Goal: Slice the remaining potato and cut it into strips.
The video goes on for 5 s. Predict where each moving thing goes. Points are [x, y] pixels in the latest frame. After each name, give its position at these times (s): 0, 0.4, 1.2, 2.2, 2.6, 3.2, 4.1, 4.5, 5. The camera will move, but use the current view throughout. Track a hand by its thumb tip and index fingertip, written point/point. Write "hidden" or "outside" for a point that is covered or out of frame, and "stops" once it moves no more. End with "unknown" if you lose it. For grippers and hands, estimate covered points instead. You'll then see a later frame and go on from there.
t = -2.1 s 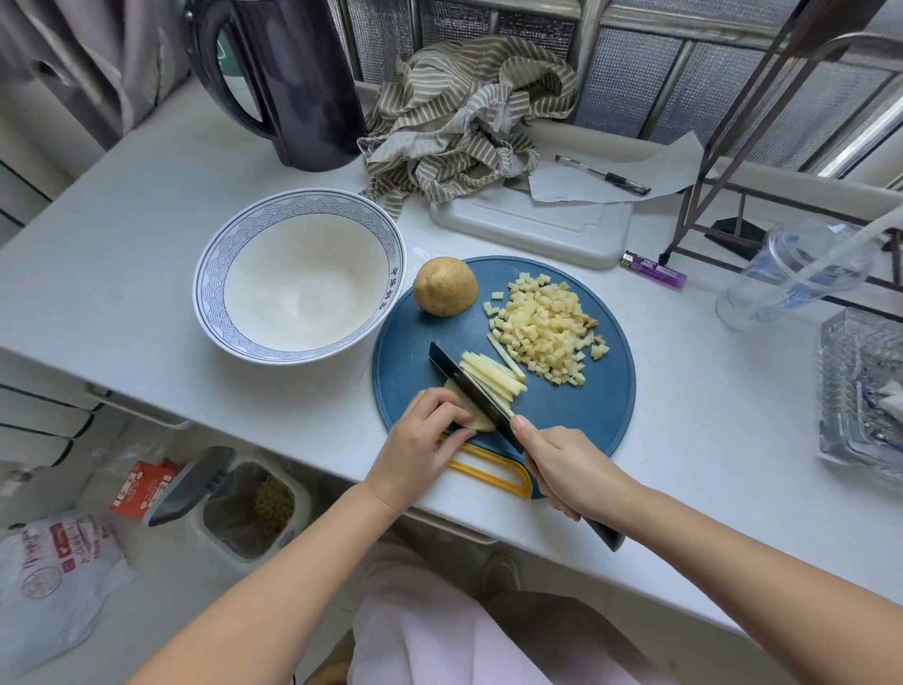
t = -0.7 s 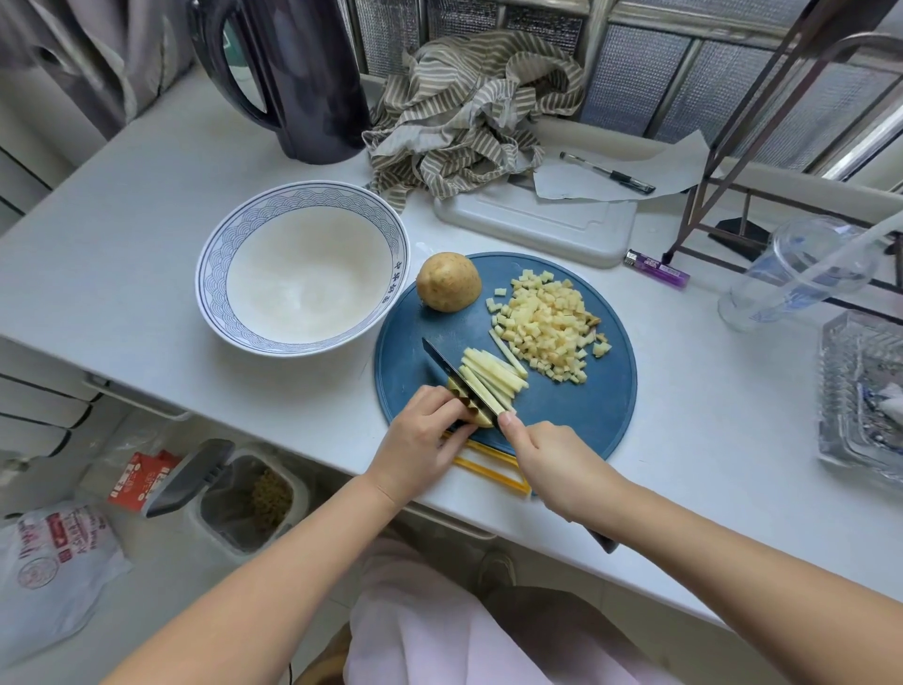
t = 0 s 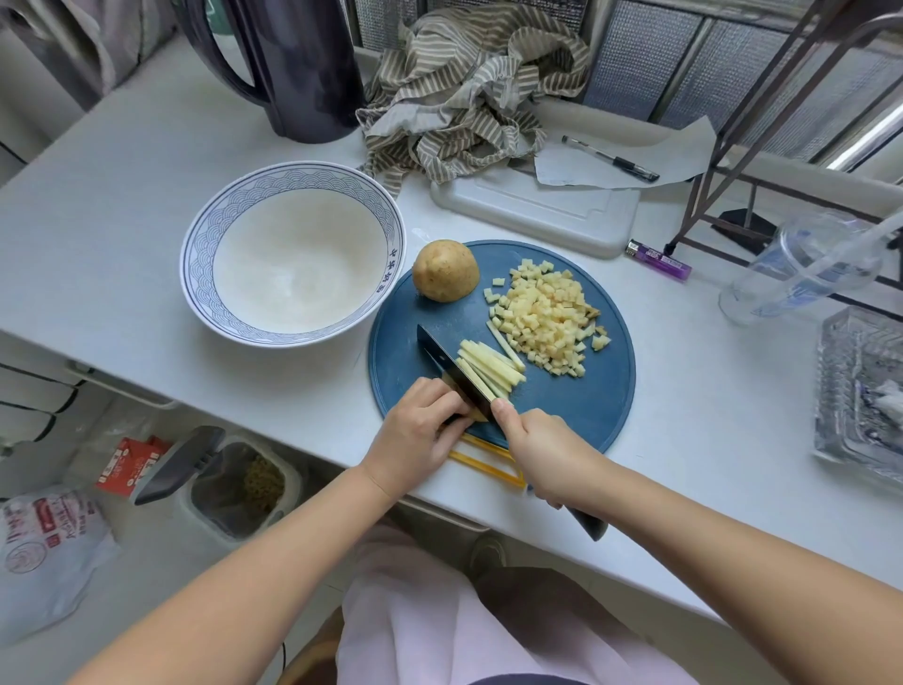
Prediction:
left hand: [468, 413]/[465, 410] [467, 414]/[463, 412] [450, 371]/[436, 410] [454, 404]/[448, 413] [452, 404]/[448, 410] [455, 400]/[452, 408] [447, 406]/[450, 410] [450, 403]/[450, 409] [441, 404]/[449, 407]

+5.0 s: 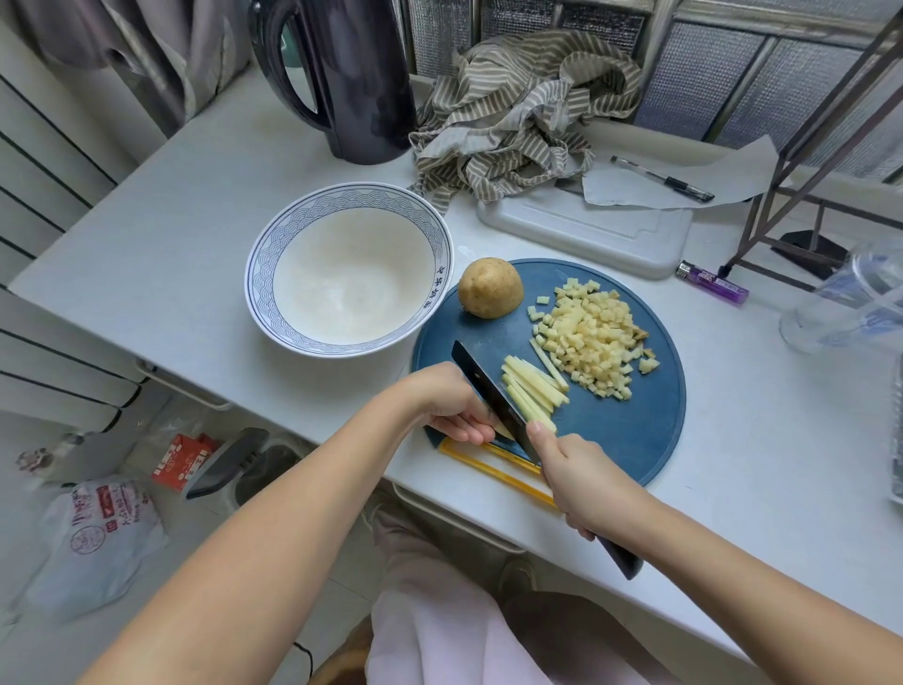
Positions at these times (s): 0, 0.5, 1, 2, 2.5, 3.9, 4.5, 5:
black kitchen knife: [528, 439] [523, 438] [524, 440] [527, 440] [542, 451] [536, 444] stops
right hand: [532, 416]/[556, 483] [528, 417]/[549, 485] [531, 422]/[550, 487] [538, 415]/[555, 481] [556, 432]/[567, 492] [542, 417]/[568, 482] stops

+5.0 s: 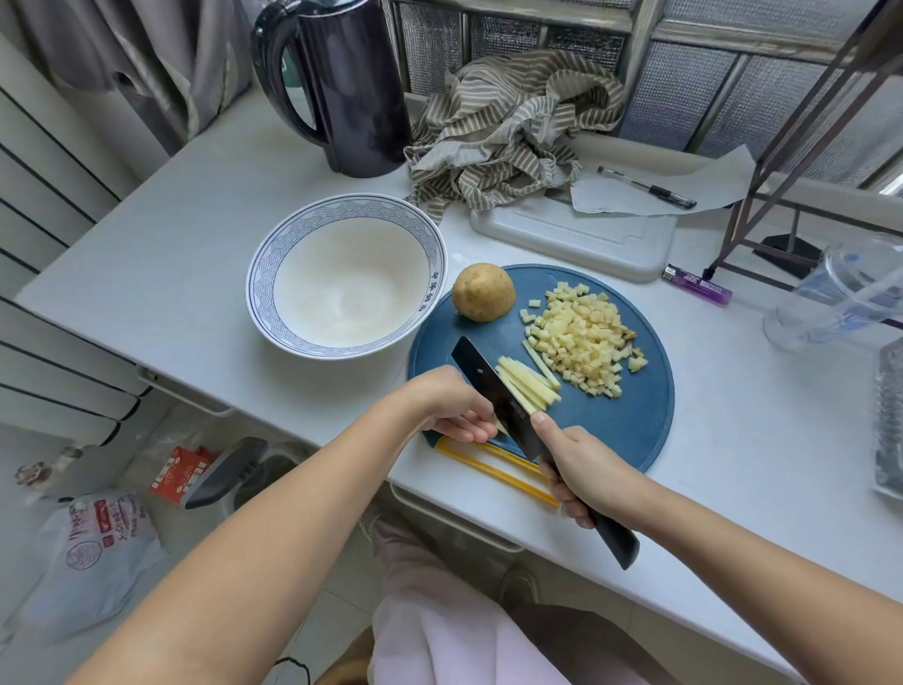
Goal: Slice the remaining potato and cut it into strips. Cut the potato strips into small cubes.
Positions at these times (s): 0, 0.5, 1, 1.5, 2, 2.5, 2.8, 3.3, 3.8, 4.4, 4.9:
black kitchen knife: [526, 435] [522, 433] [514, 433] [543, 435] [557, 398] [558, 429] [564, 428] [575, 447] [694, 447] [669, 437] [636, 456]
bunch of potato strips: [525, 387] [525, 386] [523, 389] [535, 389] [524, 406] [535, 409] [536, 407] [533, 398] [523, 397] [521, 399] [519, 407]
left hand: [490, 419]/[490, 424] [489, 416]/[491, 421] [490, 419]/[493, 425] [501, 418]/[498, 425] [468, 366]/[470, 381] [541, 415]/[542, 403] [545, 411]/[545, 405] [531, 414]/[532, 399] [521, 432]/[550, 354] [515, 434]/[539, 368] [516, 428]/[523, 381]
right hand: [530, 411]/[555, 470] [525, 408]/[546, 466] [524, 408]/[534, 476] [547, 406]/[569, 467] [550, 416]/[591, 437] [561, 426]/[584, 435] [567, 427]/[588, 432] [595, 456]/[605, 454] [716, 480]/[750, 500] [680, 470]/[721, 493] [648, 488]/[685, 509]

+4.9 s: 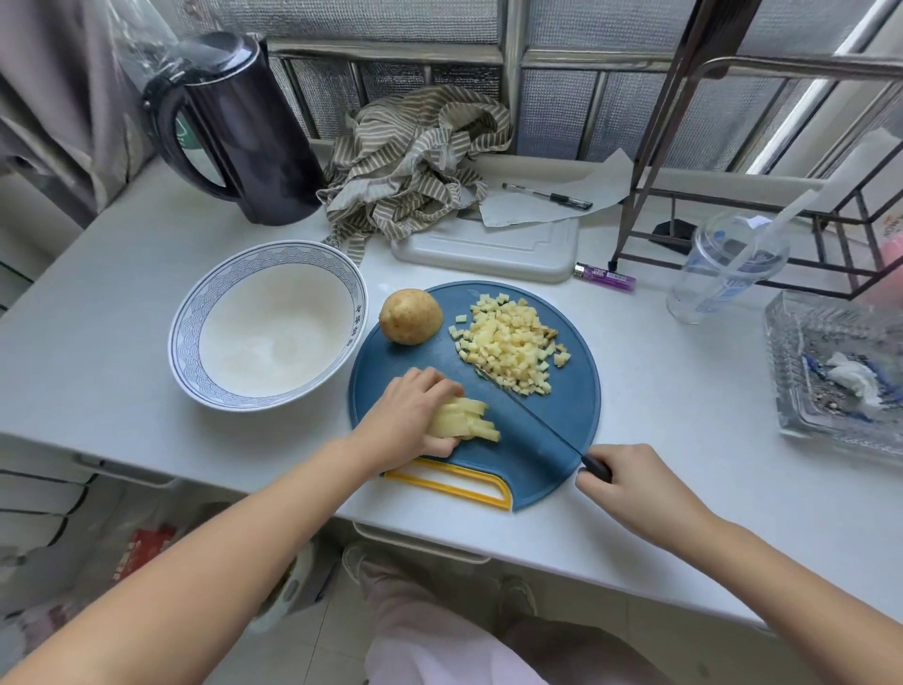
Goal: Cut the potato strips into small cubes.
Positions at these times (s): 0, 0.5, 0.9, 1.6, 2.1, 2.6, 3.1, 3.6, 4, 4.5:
black kitchen knife: [567, 445] [518, 451] [483, 445] [513, 437] [500, 432] [496, 423] [477, 416] stops
bunch of potato strips: [461, 419] [444, 422] [449, 418] [445, 396] [437, 409] [446, 408] [446, 414] [447, 408] stops
left hand: [459, 441]/[460, 395] [452, 452]/[424, 383] [458, 443]/[435, 382] [456, 406]/[424, 374] [440, 435]/[402, 378] [450, 425]/[423, 381] [465, 424]/[426, 381] [455, 420]/[426, 387] [453, 423]/[424, 388] [459, 414]/[427, 386]
right hand: [584, 473]/[615, 486] [524, 472]/[547, 500] [484, 465]/[502, 489] [516, 452]/[537, 474] [506, 446]/[526, 467] [489, 431]/[524, 463] [477, 412]/[515, 461] [481, 408]/[524, 451] [481, 409]/[516, 458] [479, 403]/[519, 450]

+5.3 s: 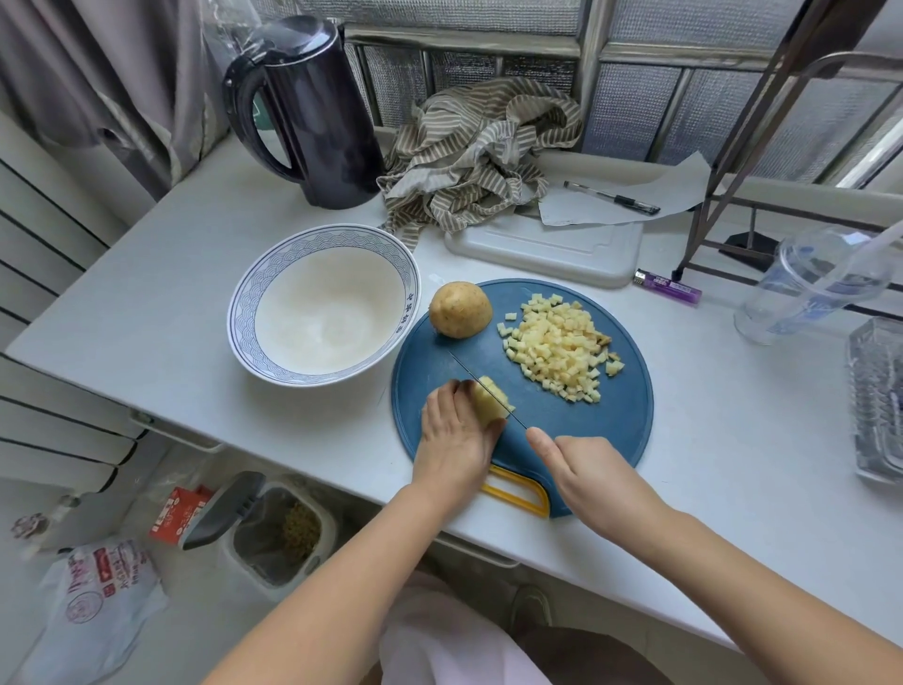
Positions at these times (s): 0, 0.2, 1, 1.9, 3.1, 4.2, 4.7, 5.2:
black kitchen knife: [521, 425] [520, 428] [537, 431] [520, 420] [517, 423] [504, 416] [531, 423] [515, 426]
right hand: [529, 426]/[569, 481] [522, 432]/[554, 479] [545, 420]/[574, 480] [527, 412]/[558, 466] [528, 420]/[566, 477] [516, 404]/[536, 460] [536, 409]/[558, 467] [524, 417]/[563, 472]

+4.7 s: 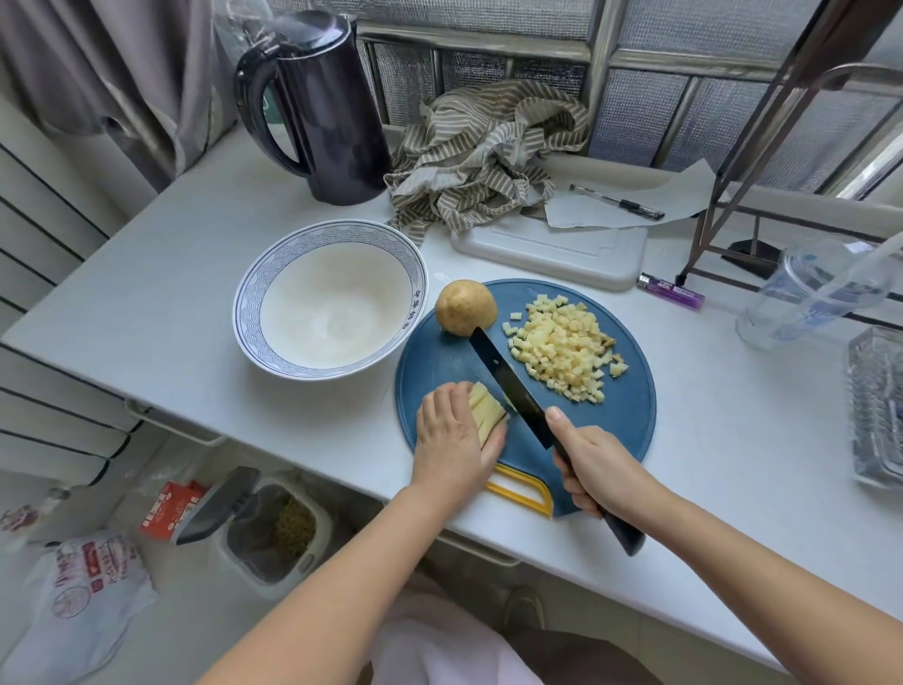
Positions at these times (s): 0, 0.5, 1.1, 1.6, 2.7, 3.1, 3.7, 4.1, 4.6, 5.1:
black kitchen knife: [538, 422] [521, 424] [517, 428] [515, 422] [526, 419] [518, 425] [512, 429] [507, 425] [499, 417] [522, 424]
left hand: [502, 419]/[467, 388] [498, 422]/[458, 396] [492, 420]/[454, 396] [492, 419]/[456, 398] [493, 423]/[460, 396] [503, 427]/[461, 388] [485, 427]/[454, 404] [483, 425]/[452, 400] [486, 426]/[452, 400] [492, 430]/[456, 396]
right hand: [543, 408]/[564, 466] [530, 415]/[569, 471] [525, 420]/[563, 481] [525, 412]/[560, 476] [531, 404]/[557, 459] [524, 411]/[551, 470] [522, 417]/[560, 474] [527, 409]/[538, 437] [505, 406]/[533, 459] [529, 408]/[557, 470]

